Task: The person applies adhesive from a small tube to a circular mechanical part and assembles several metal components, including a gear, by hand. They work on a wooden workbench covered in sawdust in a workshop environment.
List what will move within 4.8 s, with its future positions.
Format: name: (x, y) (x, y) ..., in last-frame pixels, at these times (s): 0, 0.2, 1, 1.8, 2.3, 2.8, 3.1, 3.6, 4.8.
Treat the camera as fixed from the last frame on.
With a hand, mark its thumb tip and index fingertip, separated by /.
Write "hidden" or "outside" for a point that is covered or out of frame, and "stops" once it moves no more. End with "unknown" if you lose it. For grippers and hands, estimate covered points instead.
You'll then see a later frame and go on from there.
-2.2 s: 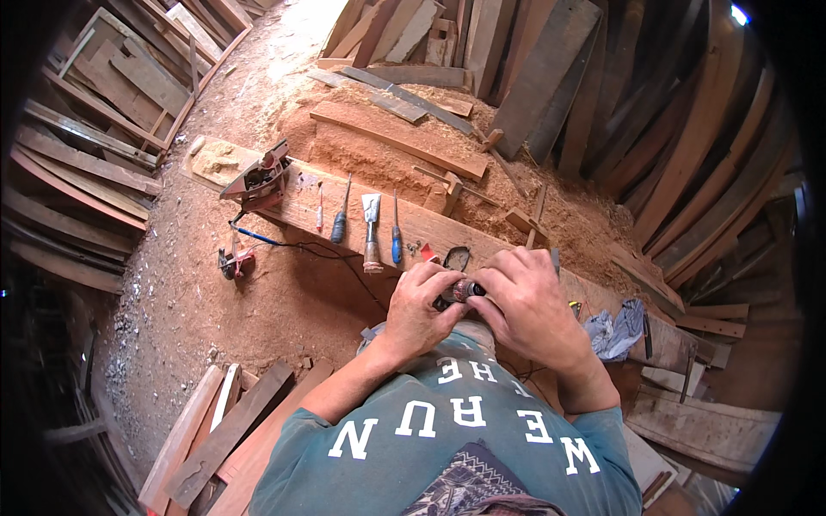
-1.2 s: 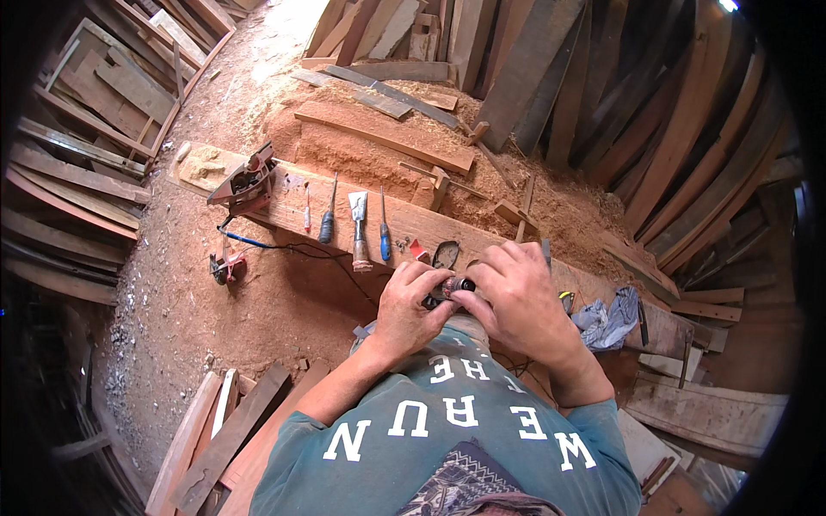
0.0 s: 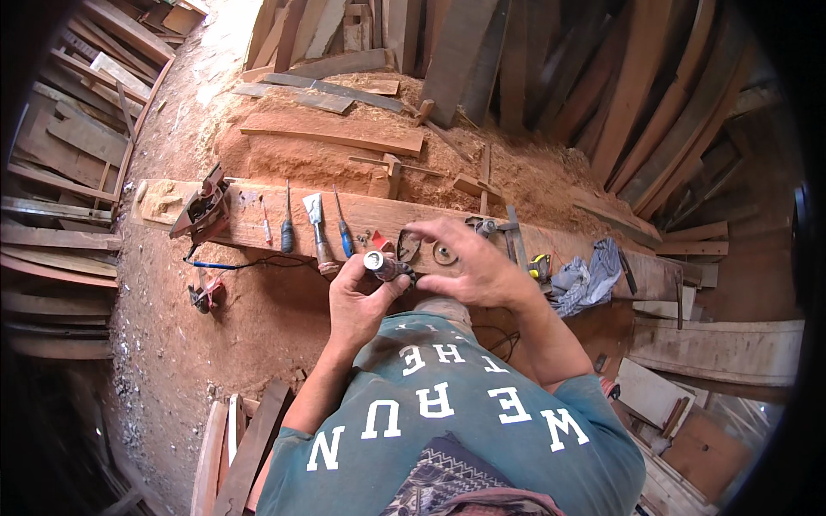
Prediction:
motor rotor with black fan: (390, 268) (381, 269) (390, 279) (370, 274) (331, 263) (316, 259) (334, 257) (319, 268) (291, 333)
left hand: (404, 280)/(393, 265) (397, 277)/(388, 261) (394, 290)/(392, 268) (373, 299)/(369, 275) (345, 282)/(336, 258) (325, 260)/(320, 245) (355, 270)/(346, 250) (338, 277)/(328, 258) (305, 331)/(293, 327)
right hand: (422, 284)/(408, 227) (400, 298)/(390, 233) (398, 287)/(379, 242) (478, 268)/(481, 261) (509, 257)/(509, 257) (478, 269)/(479, 265) (476, 275)/(478, 271) (458, 303)/(464, 301) (273, 237)/(275, 232)

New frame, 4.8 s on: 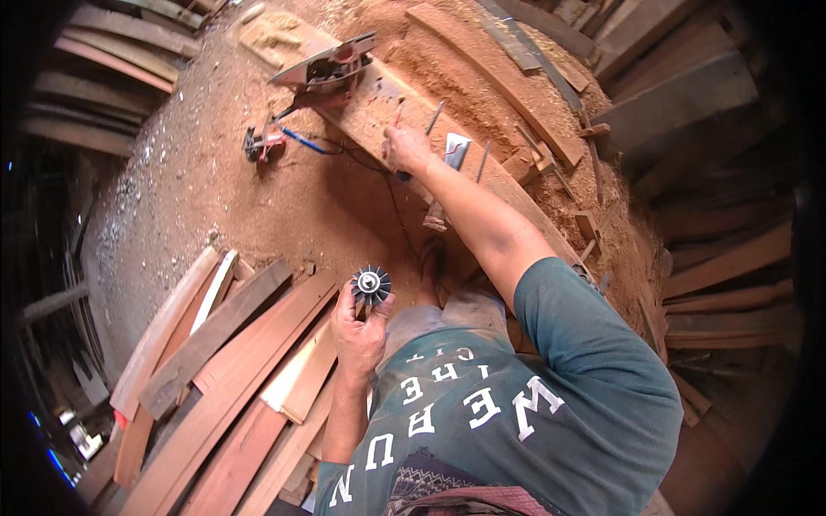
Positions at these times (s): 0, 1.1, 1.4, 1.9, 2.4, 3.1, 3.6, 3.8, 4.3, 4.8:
motor rotor with black fan: (370, 285) (399, 306) (413, 316) (416, 320) (410, 325) (419, 334) (390, 316) (356, 295) (369, 279) (409, 255)
small red screwdriver: (395, 124) (455, 357) (469, 378) (471, 398) (480, 421) (484, 431) (543, 317) (542, 285) (539, 256) (534, 262)
left hand: (389, 294)/(375, 280) (412, 317)/(384, 298) (418, 320)/(398, 305) (423, 328)/(405, 314) (420, 332)/(396, 318) (424, 338)/(411, 331) (409, 328)/(378, 296) (381, 306)/(356, 280) (392, 290)/(379, 268) (426, 273)/(418, 247)
right hand: (385, 145)/(389, 140) (490, 325)/(480, 314) (494, 337)/(486, 323) (487, 353)/(483, 338) (498, 360)/(500, 346) (497, 360)/(494, 346) (541, 287)/(542, 274) (545, 250)/(545, 243) (524, 251)/(531, 255) (530, 297)/(538, 297)

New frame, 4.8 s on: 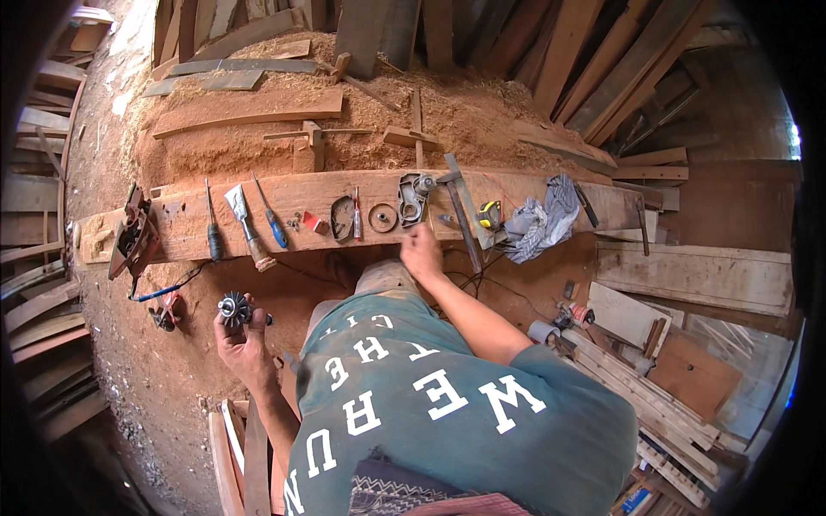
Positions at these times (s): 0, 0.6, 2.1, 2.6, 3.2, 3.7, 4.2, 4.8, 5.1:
motor rotor with black fan: (235, 310) (282, 296) (290, 290) (293, 290) (284, 285) stops
small blue adhesive tube: (447, 221) (433, 217) (305, 290) (298, 288) (299, 302) (292, 306) (298, 295) (293, 298) (298, 293)
left hand: (256, 310)/(237, 298) (296, 303)/(279, 285) (309, 295)/(283, 272) (303, 295)/(284, 272) (301, 286)/(269, 286) (295, 282)/(260, 292) (297, 281)/(260, 291) (296, 285)/(264, 290) (307, 285)/(267, 284)
right hand: (405, 235)/(413, 229) (424, 221)/(431, 210) (342, 288)/(312, 276) (333, 284)/(304, 273) (335, 302)/(306, 289) (333, 310)/(301, 294) (337, 298)/(308, 283) (332, 300)/(302, 287) (334, 295)/(305, 280)

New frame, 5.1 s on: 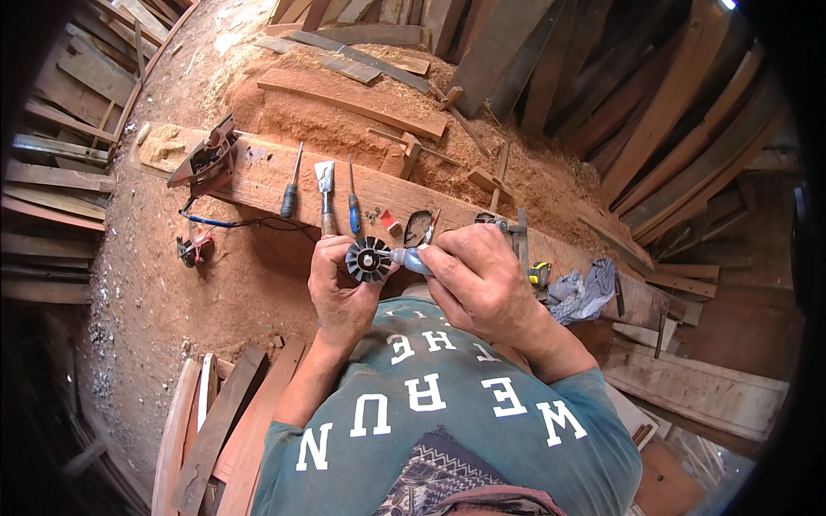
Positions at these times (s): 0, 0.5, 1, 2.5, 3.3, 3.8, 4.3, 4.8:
motor rotor with black fan: (369, 259) (363, 255) (360, 259) (390, 268) (391, 264) (383, 265) stops
small blue adhesive tube: (412, 259) (448, 236) (501, 266) hidden hidden hidden hidden hidden
left hand: (393, 266)/(360, 249) (388, 266)/(359, 248) (381, 269)/(363, 246) (391, 274)/(383, 253) (398, 270)/(383, 252) (395, 270)/(378, 253) (382, 272)/(370, 254) (377, 272)/(369, 255)
right hand: (434, 275)/(424, 251) (461, 247)/(460, 226) (496, 265)/(503, 264) (405, 283)/(401, 258) (399, 279)/(399, 254) (393, 280)/(392, 254) (380, 283)/(392, 256) (389, 277)/(389, 253)

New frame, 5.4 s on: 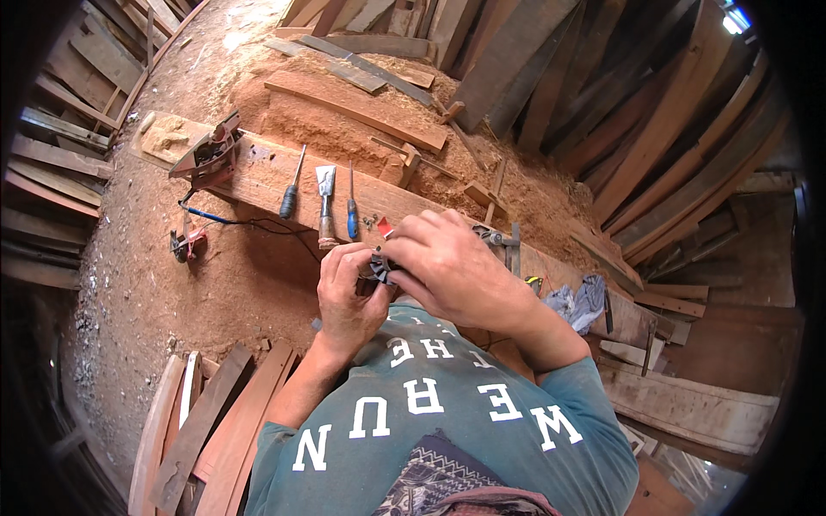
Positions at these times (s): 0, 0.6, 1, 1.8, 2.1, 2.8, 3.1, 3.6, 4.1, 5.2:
left hand: (379, 274)/(372, 255) (397, 271)/(376, 250) (394, 271)/(374, 251) (393, 272)/(372, 257) (384, 276)/(367, 258) (388, 267)/(369, 249) (385, 266)/(366, 248) (387, 273)/(370, 253) (388, 276)/(370, 259) (392, 287)/(374, 264)
right hand: (395, 274)/(395, 255) (403, 271)/(397, 234) (387, 282)/(381, 242) (389, 276)/(383, 241) (394, 281)/(383, 254) (392, 272)/(381, 244) (388, 269)/(386, 241) (391, 275)/(393, 250) (394, 284)/(386, 255) (400, 282)/(391, 258)

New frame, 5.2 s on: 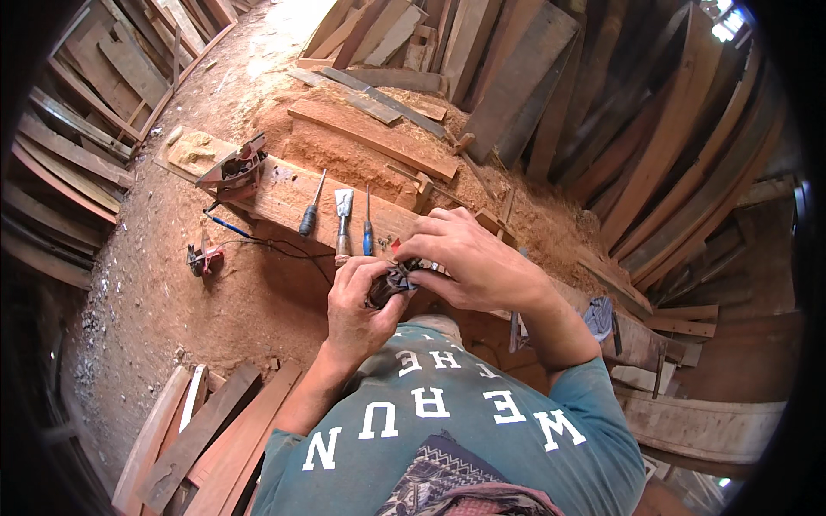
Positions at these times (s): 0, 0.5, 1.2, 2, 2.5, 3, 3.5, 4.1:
motor rotor with black fan: (394, 280) (403, 265) (396, 257) (389, 267) (376, 264) stops
right hand: (411, 279)/(404, 257) (422, 262)/(408, 241) (411, 250)/(402, 234) (407, 272)/(394, 249) (402, 287)/(392, 238) (398, 288)/(394, 267) (407, 268)/(397, 236) (402, 283)/(398, 260)

